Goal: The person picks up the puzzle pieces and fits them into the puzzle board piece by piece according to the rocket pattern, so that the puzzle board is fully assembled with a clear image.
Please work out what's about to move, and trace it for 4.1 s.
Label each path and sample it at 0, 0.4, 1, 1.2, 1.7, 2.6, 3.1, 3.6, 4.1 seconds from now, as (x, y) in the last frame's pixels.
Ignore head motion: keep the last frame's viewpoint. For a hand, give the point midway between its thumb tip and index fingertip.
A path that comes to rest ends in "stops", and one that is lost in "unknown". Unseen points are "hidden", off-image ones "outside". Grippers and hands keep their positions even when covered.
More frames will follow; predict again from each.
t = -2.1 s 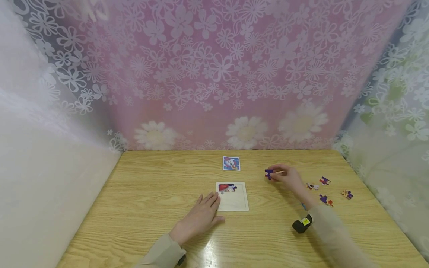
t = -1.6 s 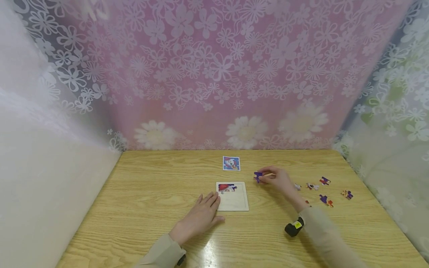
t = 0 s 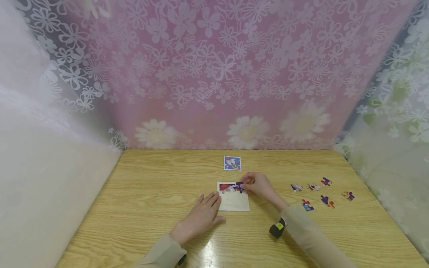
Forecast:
right hand: (245, 184) (245, 185) (244, 184) (244, 181) (254, 176) (289, 172) (299, 182) (299, 186) (299, 186)

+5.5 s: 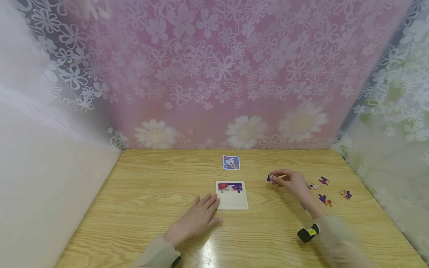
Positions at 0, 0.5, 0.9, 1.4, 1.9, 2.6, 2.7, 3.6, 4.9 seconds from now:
purple and white puzzle piece: (271, 179) (248, 181) (233, 185) (223, 192) stops
right hand: (275, 175) (252, 177) (238, 182) (229, 190) (227, 192) (229, 193) (228, 192) (231, 184) (291, 173)

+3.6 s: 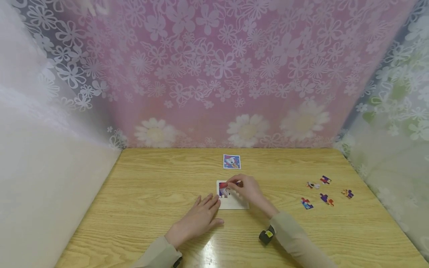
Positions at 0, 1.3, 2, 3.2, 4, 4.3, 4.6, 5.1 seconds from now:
white puzzle piece with black spot and orange tab: (313, 185) hidden (312, 184) (309, 182) (298, 178) (292, 177) (282, 175) (265, 179)
right hand: (232, 184) (293, 173) (316, 181) (313, 181) (304, 175) (296, 173) (288, 172) (269, 176)

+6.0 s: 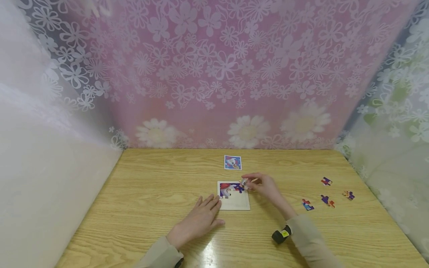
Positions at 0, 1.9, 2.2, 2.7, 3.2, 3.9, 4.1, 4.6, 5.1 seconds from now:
white puzzle piece with black spot and orange tab: (244, 183) (238, 186) (238, 186) (237, 187) (238, 186) (238, 188) (234, 192) stops
right hand: (249, 180) (242, 184) (243, 184) (242, 185) (244, 182) (240, 182) (238, 187) (234, 190) (234, 190)

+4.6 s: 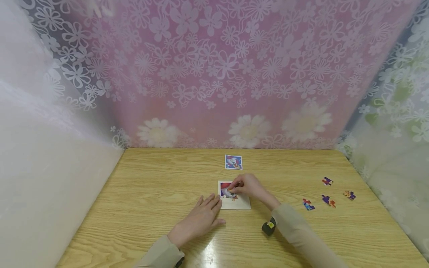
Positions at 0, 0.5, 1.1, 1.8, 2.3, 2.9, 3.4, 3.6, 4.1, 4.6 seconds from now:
right hand: (235, 189) (235, 189) (235, 192) (236, 190) (238, 192) (248, 181) (279, 175) (297, 170) (325, 172) (329, 178)

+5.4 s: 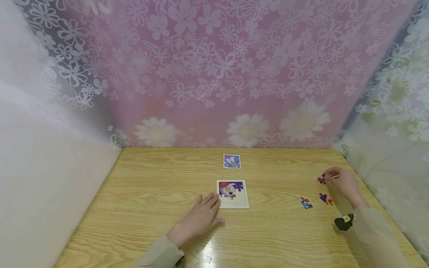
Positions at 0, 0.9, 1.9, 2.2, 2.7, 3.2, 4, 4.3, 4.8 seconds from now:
red and purple puzzle piece: (322, 179) (296, 171) (256, 175) (248, 179) (242, 189) (240, 191) stops
right hand: (327, 176) (302, 167) (263, 173) (255, 178) (248, 187) (246, 190) (244, 191) stops

